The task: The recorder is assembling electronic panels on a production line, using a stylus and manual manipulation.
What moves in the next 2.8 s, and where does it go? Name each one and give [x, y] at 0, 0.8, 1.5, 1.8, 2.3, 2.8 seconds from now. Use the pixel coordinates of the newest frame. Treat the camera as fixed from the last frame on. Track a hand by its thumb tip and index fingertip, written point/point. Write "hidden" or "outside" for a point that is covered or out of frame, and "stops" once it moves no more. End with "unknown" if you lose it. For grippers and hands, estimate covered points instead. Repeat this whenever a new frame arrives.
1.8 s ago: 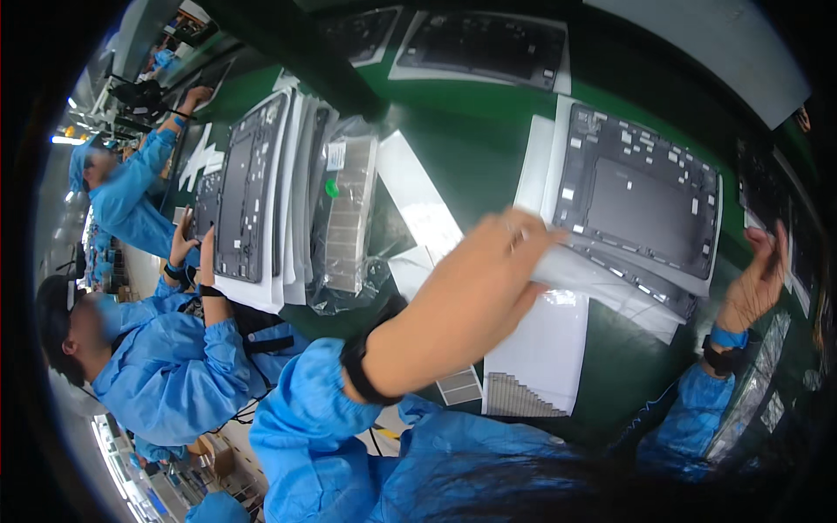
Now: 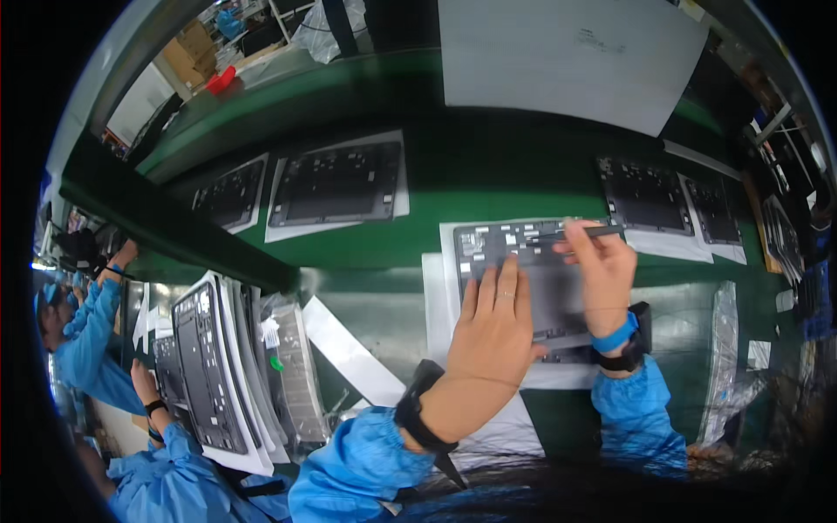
black stylus: [578, 234] [569, 225] [574, 224] [578, 223] [587, 211] [430, 441]
left hand: [539, 360]/[525, 288] [550, 326]/[522, 261] [558, 296]/[532, 243] [560, 293]/[533, 240] [485, 280]/[466, 226] [440, 493]/[392, 418]
right hand: [578, 237]/[573, 237] [548, 219]/[548, 223] [561, 214]/[559, 221] [574, 211]/[568, 219] [577, 202]/[570, 206] [429, 461]/[425, 447]

